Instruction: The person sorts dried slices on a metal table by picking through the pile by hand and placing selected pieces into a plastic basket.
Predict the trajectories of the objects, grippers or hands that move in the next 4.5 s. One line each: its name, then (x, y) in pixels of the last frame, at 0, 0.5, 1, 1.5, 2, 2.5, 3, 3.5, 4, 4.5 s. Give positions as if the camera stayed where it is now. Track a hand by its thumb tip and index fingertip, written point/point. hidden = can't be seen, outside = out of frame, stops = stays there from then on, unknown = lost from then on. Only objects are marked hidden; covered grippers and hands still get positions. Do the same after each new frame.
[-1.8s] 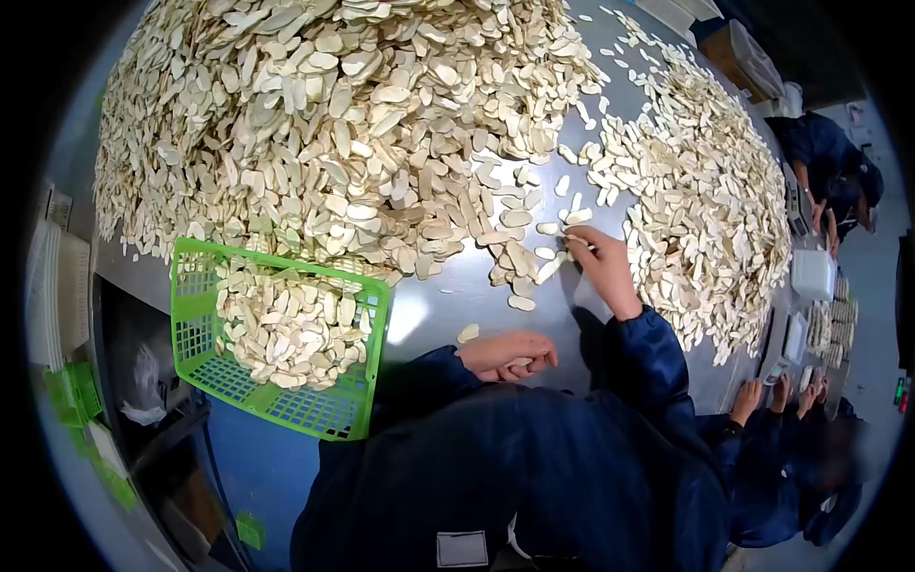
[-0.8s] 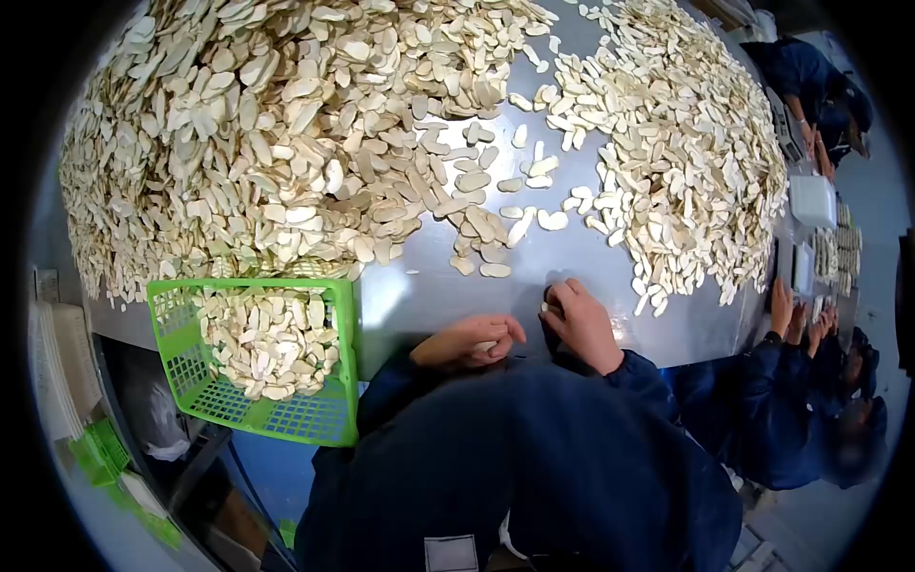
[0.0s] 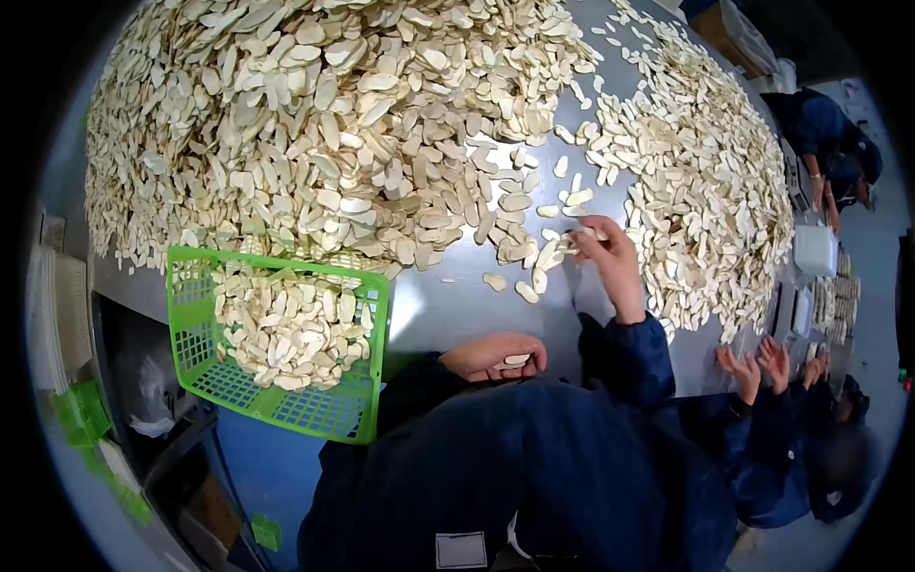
left hand: (534, 344)/(535, 369) (537, 345)/(537, 370) (539, 353)/(537, 375) (533, 336)/(541, 352) stops
right hand: (578, 241)/(582, 227) (528, 244)/(534, 219) (503, 297)/(502, 283) (654, 215)/(657, 205) (572, 192)/(566, 187) (549, 152)/(521, 137) (558, 212)/(563, 195) (610, 219)/(614, 207) (557, 198)/(563, 192) (529, 236)/(541, 235)

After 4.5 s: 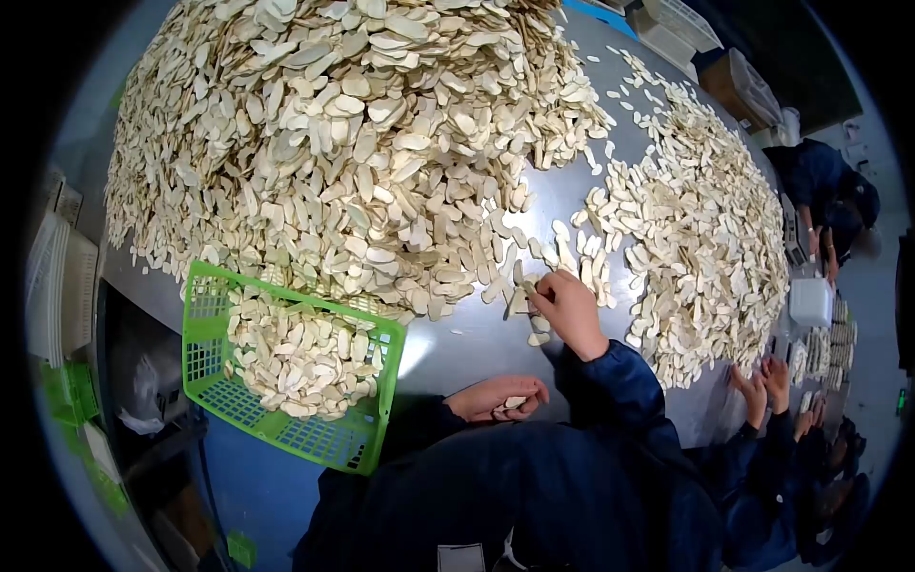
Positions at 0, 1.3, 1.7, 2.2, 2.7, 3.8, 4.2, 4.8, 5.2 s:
right hand: (535, 296)/(546, 296) (611, 267)/(614, 273) (607, 255)/(612, 262) (632, 267)/(629, 264) (631, 282)/(623, 273) (625, 286)/(631, 279) (599, 304)/(602, 302) (576, 271)/(577, 262) (549, 264)/(566, 264)

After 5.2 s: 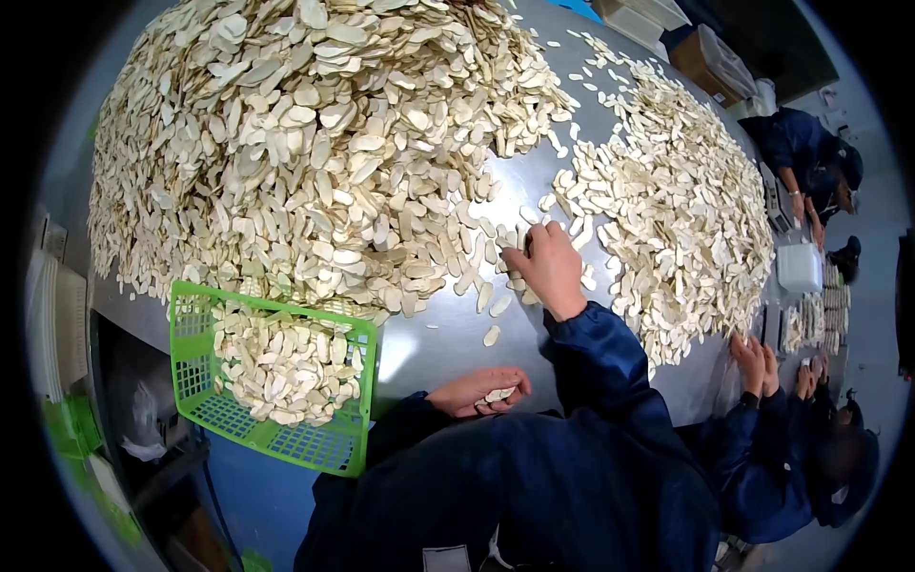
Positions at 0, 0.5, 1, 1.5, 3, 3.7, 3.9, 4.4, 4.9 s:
cream dried slice: hidden hidden hidden hidden hidden (546, 304) (532, 353) hidden hidden
left hand: (518, 378)/(526, 393) (520, 384)/(524, 400) (520, 385)/(524, 400) (520, 382)/(526, 396) (515, 384)/(524, 382) (515, 374)/(528, 380) (513, 359)/(533, 371) (514, 376)/(520, 383) (514, 371)/(525, 379)
right hand: (519, 250)/(536, 248) (530, 287)/(538, 267) (627, 234)/(629, 223) (557, 185)/(561, 183) (534, 220)/(527, 210) (546, 300)/(537, 307) (540, 343)/(527, 337) (567, 249)/(569, 247) (562, 213)/(561, 207)

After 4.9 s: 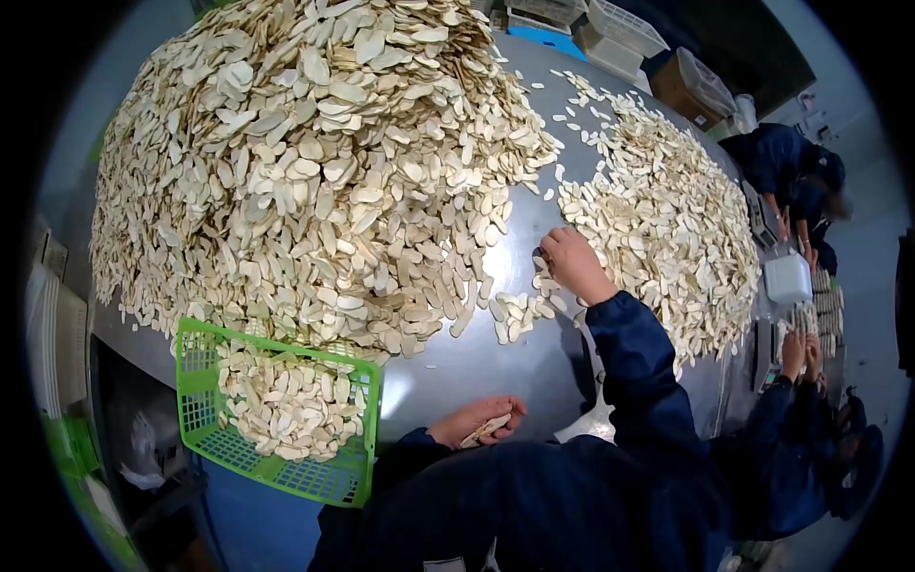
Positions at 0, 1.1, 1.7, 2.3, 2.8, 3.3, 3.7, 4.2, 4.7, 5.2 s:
handful of dried slices: (488, 429) (490, 421) (482, 443) (505, 416) (509, 417) (507, 420) (506, 422) (509, 412) (496, 424) (511, 423)
left hand: (510, 405)/(521, 413) (511, 417)/(507, 416) (491, 435)/(504, 424) (522, 395)/(532, 400) (526, 397)/(538, 401) (528, 404)/(537, 403) (528, 405)/(536, 403) (512, 374)/(537, 392) (518, 408)/(525, 410) (523, 404)/(532, 406)
right hand: (549, 254)/(548, 248) (548, 278)/(550, 273) (566, 310)/(563, 303) (503, 226)/(476, 208) (642, 519)/(628, 527) (560, 426)/(537, 419) (483, 272)/(492, 269) (524, 376)/(519, 358) (465, 207)/(470, 205) (514, 249)/(511, 243)

